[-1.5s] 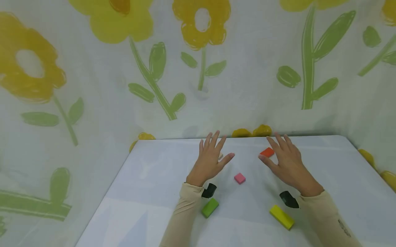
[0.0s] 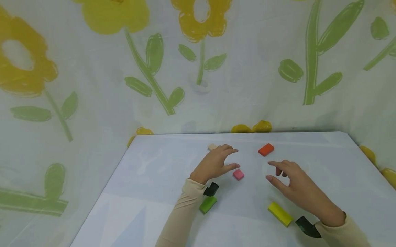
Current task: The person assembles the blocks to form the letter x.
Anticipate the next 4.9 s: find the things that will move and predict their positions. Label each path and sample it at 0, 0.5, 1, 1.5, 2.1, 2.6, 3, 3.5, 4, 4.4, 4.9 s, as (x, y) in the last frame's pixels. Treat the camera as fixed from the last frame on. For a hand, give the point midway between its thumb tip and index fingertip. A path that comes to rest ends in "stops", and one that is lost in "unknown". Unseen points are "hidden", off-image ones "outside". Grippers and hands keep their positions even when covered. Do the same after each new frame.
yellow rectangular block: (280, 214) (280, 214) (280, 214) (280, 214) (279, 215) (279, 215) (279, 215) (276, 211) (273, 208) (272, 206) (269, 203)
left hand: (238, 160) (238, 165) (237, 170) (238, 174) stops
right hand: (267, 173) (264, 185) (263, 192) (268, 204) (271, 211) (272, 212) (272, 211) (272, 210) (268, 207) (266, 205) (264, 202)

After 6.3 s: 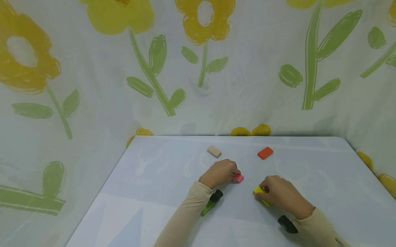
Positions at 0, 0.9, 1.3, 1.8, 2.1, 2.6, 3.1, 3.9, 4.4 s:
yellow rectangular block: (262, 196) (257, 193) (255, 190) (252, 190) (251, 189) (250, 188) stops
right hand: (257, 197) (252, 192) (250, 191) (247, 190) (247, 189) (246, 189) stops

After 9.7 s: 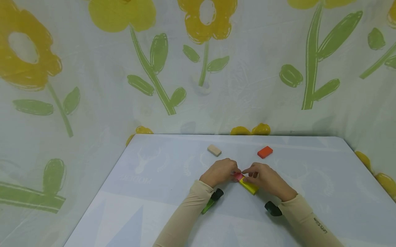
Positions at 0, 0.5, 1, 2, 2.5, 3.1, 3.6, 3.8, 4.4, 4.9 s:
left hand: (238, 178) (238, 179) (238, 178) (238, 179) (234, 170) (222, 175) (210, 188) (210, 194) (209, 205) (209, 207)

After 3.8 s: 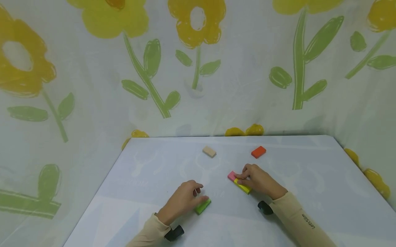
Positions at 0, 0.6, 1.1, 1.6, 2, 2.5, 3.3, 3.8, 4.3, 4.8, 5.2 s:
green rectangular block: (203, 206) (203, 203) (203, 203) (203, 203) (203, 203) (203, 200) (209, 198) (211, 195) (215, 193) (218, 191) (220, 189)
left hand: (205, 195) (204, 205) (204, 207) (204, 207) (204, 207) (204, 203) (208, 200) (210, 196) (214, 195) (218, 192) (219, 190)

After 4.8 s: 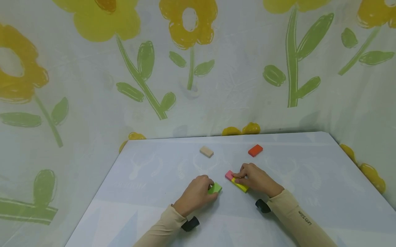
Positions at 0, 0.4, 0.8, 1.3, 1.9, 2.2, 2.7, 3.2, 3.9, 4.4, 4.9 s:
green rectangular block: (214, 190) (216, 188) (218, 187) (220, 186) (221, 184) (222, 183) (222, 183) stops
left hand: (214, 191) (216, 190) (218, 189) (220, 188) (221, 187) stops

